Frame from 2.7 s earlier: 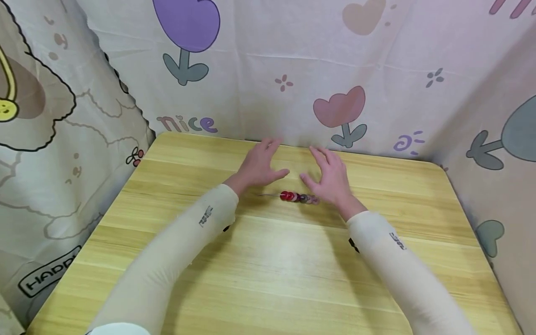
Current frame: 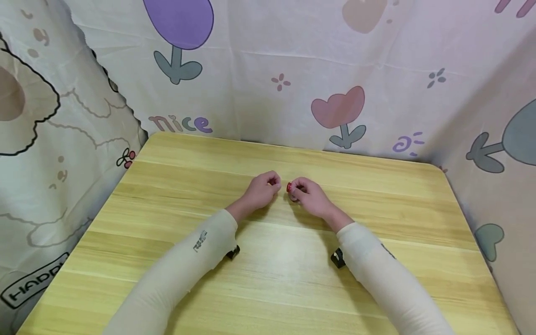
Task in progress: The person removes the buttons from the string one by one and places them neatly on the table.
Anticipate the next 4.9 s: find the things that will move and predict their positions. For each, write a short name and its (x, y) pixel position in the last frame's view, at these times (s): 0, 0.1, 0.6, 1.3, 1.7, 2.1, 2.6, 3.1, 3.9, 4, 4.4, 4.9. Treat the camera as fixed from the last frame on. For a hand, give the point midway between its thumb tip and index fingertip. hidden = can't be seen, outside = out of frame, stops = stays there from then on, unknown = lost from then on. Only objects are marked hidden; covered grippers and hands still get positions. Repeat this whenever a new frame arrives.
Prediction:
thin string with buttons: (293, 194) (293, 193) (294, 193) (301, 197) (303, 199) (304, 199) (305, 202) stops
left hand: (275, 185) (275, 184) (274, 181) (278, 181) (281, 184) (283, 184) (289, 188) (288, 187) (287, 190) (286, 190) (282, 190) (276, 188)

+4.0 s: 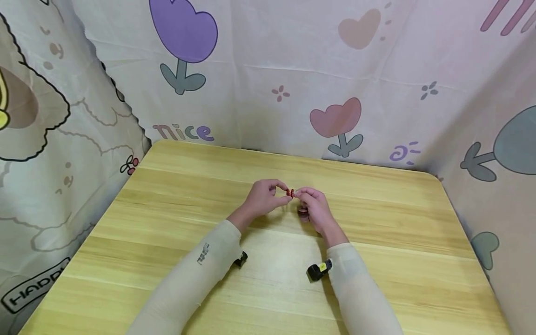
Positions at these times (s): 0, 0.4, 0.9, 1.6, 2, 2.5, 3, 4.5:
red button: (288, 193) (284, 192) (279, 191) (271, 189) (266, 188) (254, 190) (246, 194) hidden
left hand: (286, 196) (281, 196) (276, 194) (266, 192) (262, 191) (249, 194) (240, 198) (270, 196)

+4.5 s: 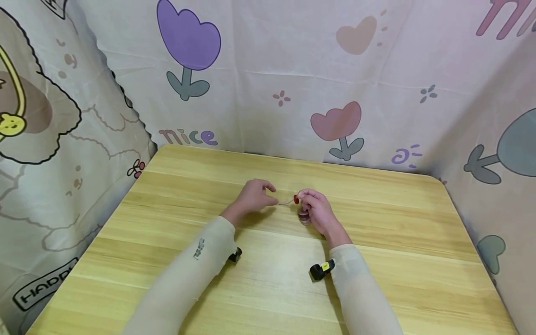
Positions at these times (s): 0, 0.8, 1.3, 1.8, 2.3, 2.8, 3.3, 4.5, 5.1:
red button: (296, 199) (296, 199) (289, 193) (287, 194) (287, 197) (284, 196) (279, 193) (261, 188) (243, 187)
left hand: (272, 198) (287, 202) unknown

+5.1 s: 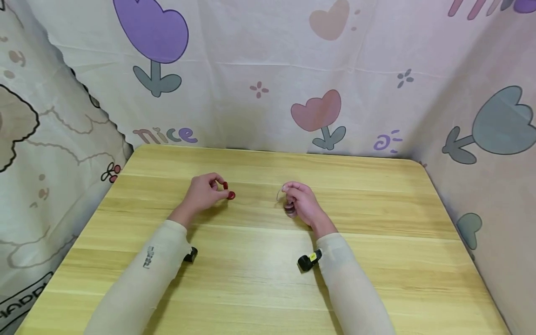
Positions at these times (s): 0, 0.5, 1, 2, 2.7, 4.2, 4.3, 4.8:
red button: (225, 185) (217, 190) (217, 194) stops
left hand: (220, 190) (211, 194) (210, 198) (209, 194) (249, 182) (269, 185) (269, 183) (263, 173)

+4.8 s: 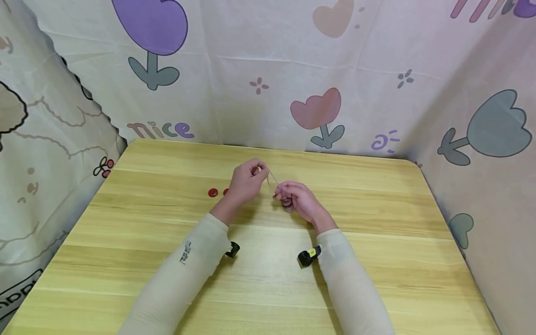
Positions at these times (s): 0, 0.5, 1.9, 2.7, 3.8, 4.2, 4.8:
thin string with buttons: (286, 200) (285, 197) (285, 198) (284, 199) (282, 190) stops
left hand: (262, 171) (255, 168) (242, 185) (275, 189) (269, 178) stops

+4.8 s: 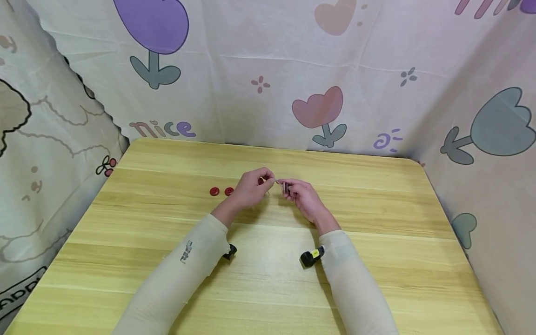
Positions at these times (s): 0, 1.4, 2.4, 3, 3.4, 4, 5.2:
thin string with buttons: (286, 189) (279, 190) (276, 189) (278, 192) stops
pale pink button: (283, 188) (276, 189) (273, 187) (274, 192) (273, 193) (274, 194) (249, 189)
left hand: (269, 181) (267, 180) (261, 180) (264, 190) (265, 190) (269, 197) (244, 193)

